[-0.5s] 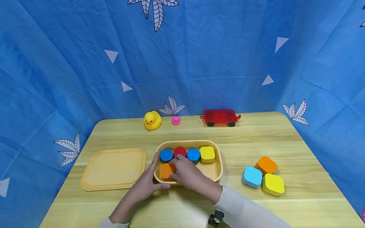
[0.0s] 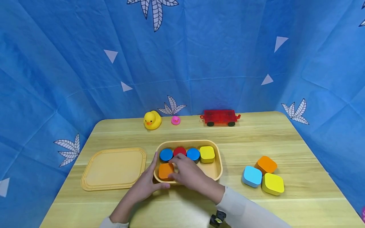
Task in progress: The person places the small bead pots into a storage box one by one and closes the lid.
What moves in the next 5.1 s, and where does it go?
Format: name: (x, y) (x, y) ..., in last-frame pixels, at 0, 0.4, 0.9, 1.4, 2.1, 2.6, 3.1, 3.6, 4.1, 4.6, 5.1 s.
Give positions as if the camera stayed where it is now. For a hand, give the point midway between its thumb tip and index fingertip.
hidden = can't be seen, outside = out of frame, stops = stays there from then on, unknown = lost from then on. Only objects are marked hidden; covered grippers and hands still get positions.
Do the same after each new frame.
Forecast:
light blue square bead pot: (252, 176) (252, 176) (252, 176) (252, 176) (251, 176) (251, 175) (244, 169) (229, 160) (207, 161) (189, 166) (182, 169)
right hand: (171, 169) (179, 165) (199, 166) (228, 166) (248, 173) (249, 174) (242, 168) (227, 159) (205, 160) (187, 165) (181, 169)

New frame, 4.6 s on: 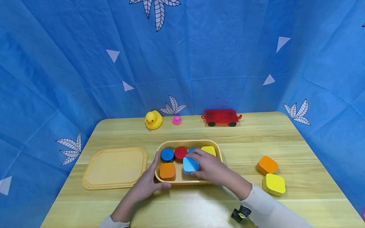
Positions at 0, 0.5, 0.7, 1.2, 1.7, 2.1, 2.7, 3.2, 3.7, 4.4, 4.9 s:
light blue square bead pot: (190, 165) (184, 169) stops
orange square bead pot: (267, 165) (267, 165) (267, 165) (267, 165) (267, 165) (267, 165) (267, 165) (267, 165) (265, 166) (261, 161) (248, 158)
right hand: (188, 164) (182, 169) (181, 170) (182, 169) (190, 166) (199, 164) (223, 160) (253, 159) (261, 159) (256, 158) (243, 156)

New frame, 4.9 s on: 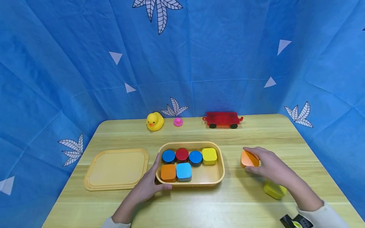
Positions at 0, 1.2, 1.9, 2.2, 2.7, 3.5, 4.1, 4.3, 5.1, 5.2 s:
orange square bead pot: (249, 160) (205, 166) (198, 170) stops
yellow square bead pot: (274, 190) (274, 190) (274, 190) (274, 190) (274, 190) (274, 190) (274, 190) (276, 185) (272, 182) (269, 181)
right hand: (244, 158) (203, 165) (196, 170) (196, 171) (196, 170) (231, 164) (260, 172) (264, 177) stops

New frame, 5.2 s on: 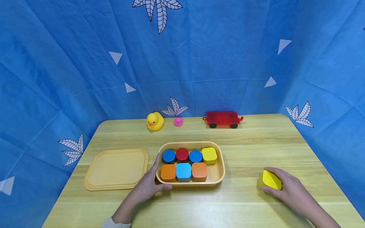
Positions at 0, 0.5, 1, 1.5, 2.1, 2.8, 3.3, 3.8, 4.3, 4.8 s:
yellow square bead pot: (270, 181) (253, 169) (233, 162) (217, 162) (214, 167) stops
right hand: (261, 177) (246, 166) (229, 160) (214, 161) (210, 166) (210, 168) (210, 167) (210, 166) (210, 164) (201, 165)

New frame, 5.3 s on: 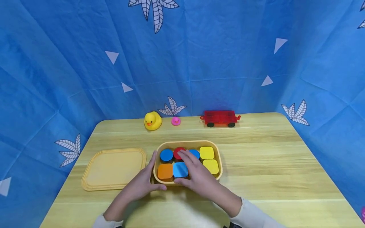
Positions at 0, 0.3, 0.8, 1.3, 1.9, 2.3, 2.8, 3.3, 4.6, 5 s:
beige storage box lid: (114, 169) (114, 169) (114, 169) (114, 169) (115, 169) (115, 169) (112, 168) (111, 165) (176, 148) (184, 147)
left hand: (163, 166) (148, 164) (115, 166) (95, 168) (92, 174) (92, 175) (90, 171) (84, 165) (143, 148) (150, 147)
right hand: (177, 165) (161, 167) (135, 177) (135, 175) (137, 175) (137, 175) (135, 175) (136, 171) (210, 148) (220, 148)

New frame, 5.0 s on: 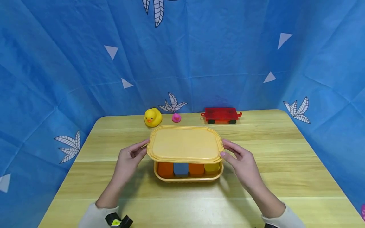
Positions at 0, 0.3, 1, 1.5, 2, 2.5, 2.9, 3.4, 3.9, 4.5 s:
beige storage box lid: (185, 144) (186, 142) (185, 146) (186, 152) (187, 155) (187, 156) (188, 158) stops
left hand: (150, 144) (149, 141) (150, 139) (157, 144) (158, 146) (159, 147) (160, 148) stops

